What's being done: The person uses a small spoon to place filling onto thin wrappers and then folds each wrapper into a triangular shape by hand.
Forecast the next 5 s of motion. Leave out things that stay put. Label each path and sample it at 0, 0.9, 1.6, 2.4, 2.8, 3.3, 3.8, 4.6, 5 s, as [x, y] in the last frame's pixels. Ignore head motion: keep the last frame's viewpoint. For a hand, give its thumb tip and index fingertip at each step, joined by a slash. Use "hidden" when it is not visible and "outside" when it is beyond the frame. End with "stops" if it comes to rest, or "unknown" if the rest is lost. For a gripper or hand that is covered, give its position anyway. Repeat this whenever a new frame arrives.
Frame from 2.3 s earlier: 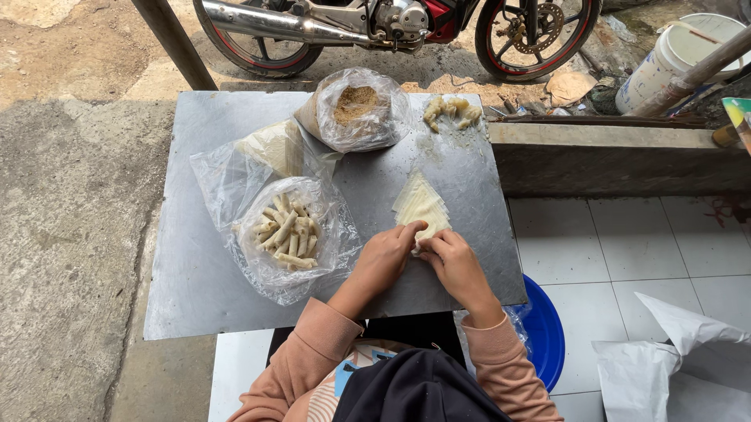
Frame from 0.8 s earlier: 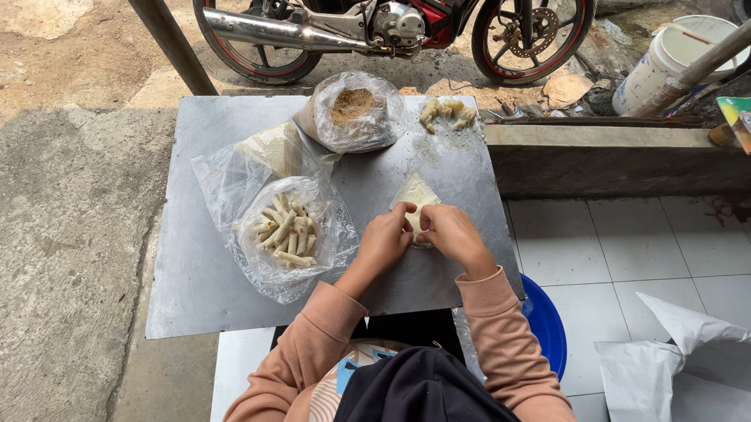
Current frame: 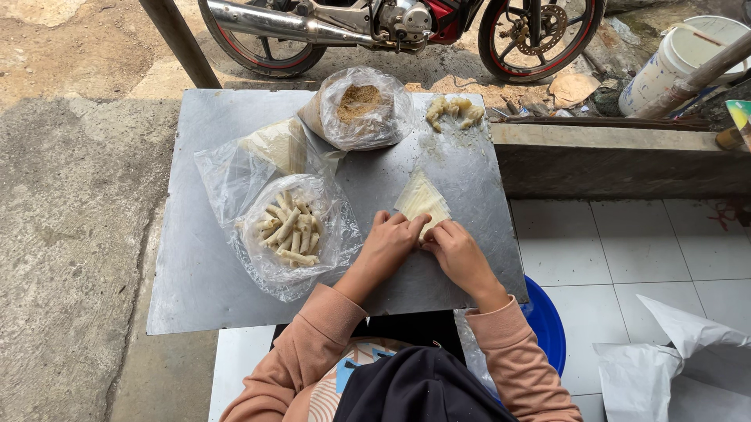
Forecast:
thin pale pastry wrapper: [421, 209] [422, 202] [424, 206] [424, 206] [426, 205] [420, 201] [300, 226] stops
left hand: [415, 237]/[425, 216] [420, 234]/[427, 212] [418, 228]/[422, 208] [416, 226]/[422, 211] [417, 216]/[415, 200] [417, 224]/[410, 195] [414, 240]/[397, 199] [406, 237]/[400, 219] [408, 235]/[406, 206]
right hand: [426, 246]/[428, 241] [431, 228]/[433, 227] [427, 230]/[434, 228] [430, 230]/[433, 225] [424, 218]/[430, 215] [424, 213]/[433, 209] [423, 173]/[434, 169] [357, 145]/[371, 126] [373, 98]/[374, 96]

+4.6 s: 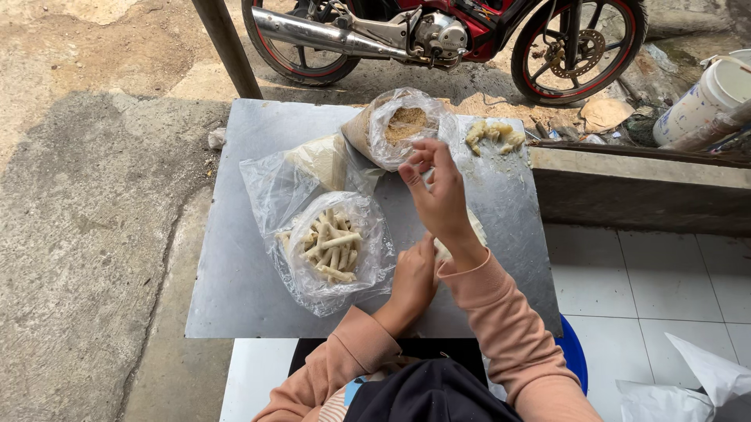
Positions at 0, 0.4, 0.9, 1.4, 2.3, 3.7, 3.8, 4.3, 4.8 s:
small clear plastic spoon: hidden [409, 129] [403, 125] [429, 127] [479, 251] hidden hidden hidden hidden
left hand: [439, 260]/[435, 242] [442, 259]/[442, 230] [442, 259]/[438, 227] [445, 261]/[439, 228] [444, 260]/[433, 226] [452, 264]/[451, 232] [452, 264]/[452, 232] [453, 268]/[459, 236] [450, 266]/[466, 242]
right hand: [403, 170]/[417, 152] [415, 121]/[416, 119] [408, 121]/[407, 115] [454, 118]/[448, 117] [507, 247]/[500, 245] [487, 214]/[494, 208] [484, 247]/[490, 243] [472, 258]/[478, 255] [459, 272]/[457, 258]

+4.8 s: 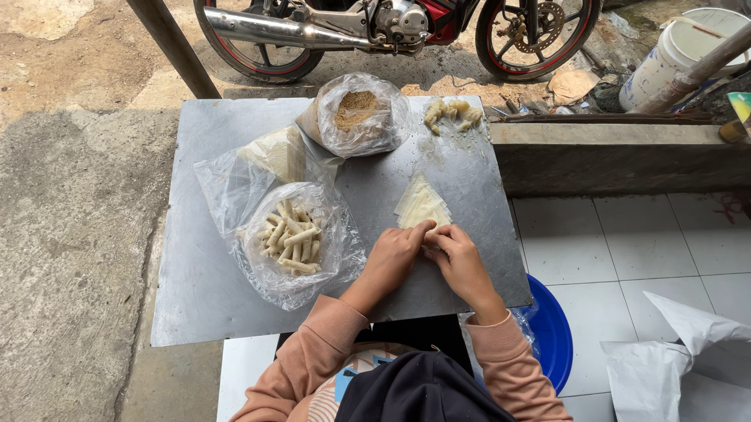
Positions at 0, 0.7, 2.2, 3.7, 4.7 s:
thin pale pastry wrapper: [422, 209] [420, 204] [422, 209] [418, 195] [426, 185]
left hand: [418, 245]/[431, 219] [426, 235]/[420, 207] [418, 226]/[411, 209] [419, 240]/[403, 204] [419, 244]/[406, 211]
right hand: [427, 250]/[425, 237] [426, 231]/[427, 227] [428, 228]/[435, 222] [418, 167]/[436, 164] [422, 185]/[428, 177]

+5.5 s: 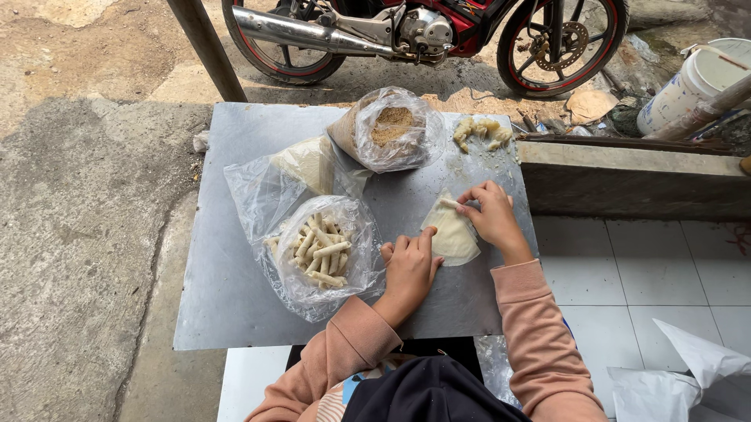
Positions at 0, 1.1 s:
thin pale pastry wrapper: [452, 204] [333, 238]
right hand: [459, 210]/[462, 203] [401, 115]/[400, 111]

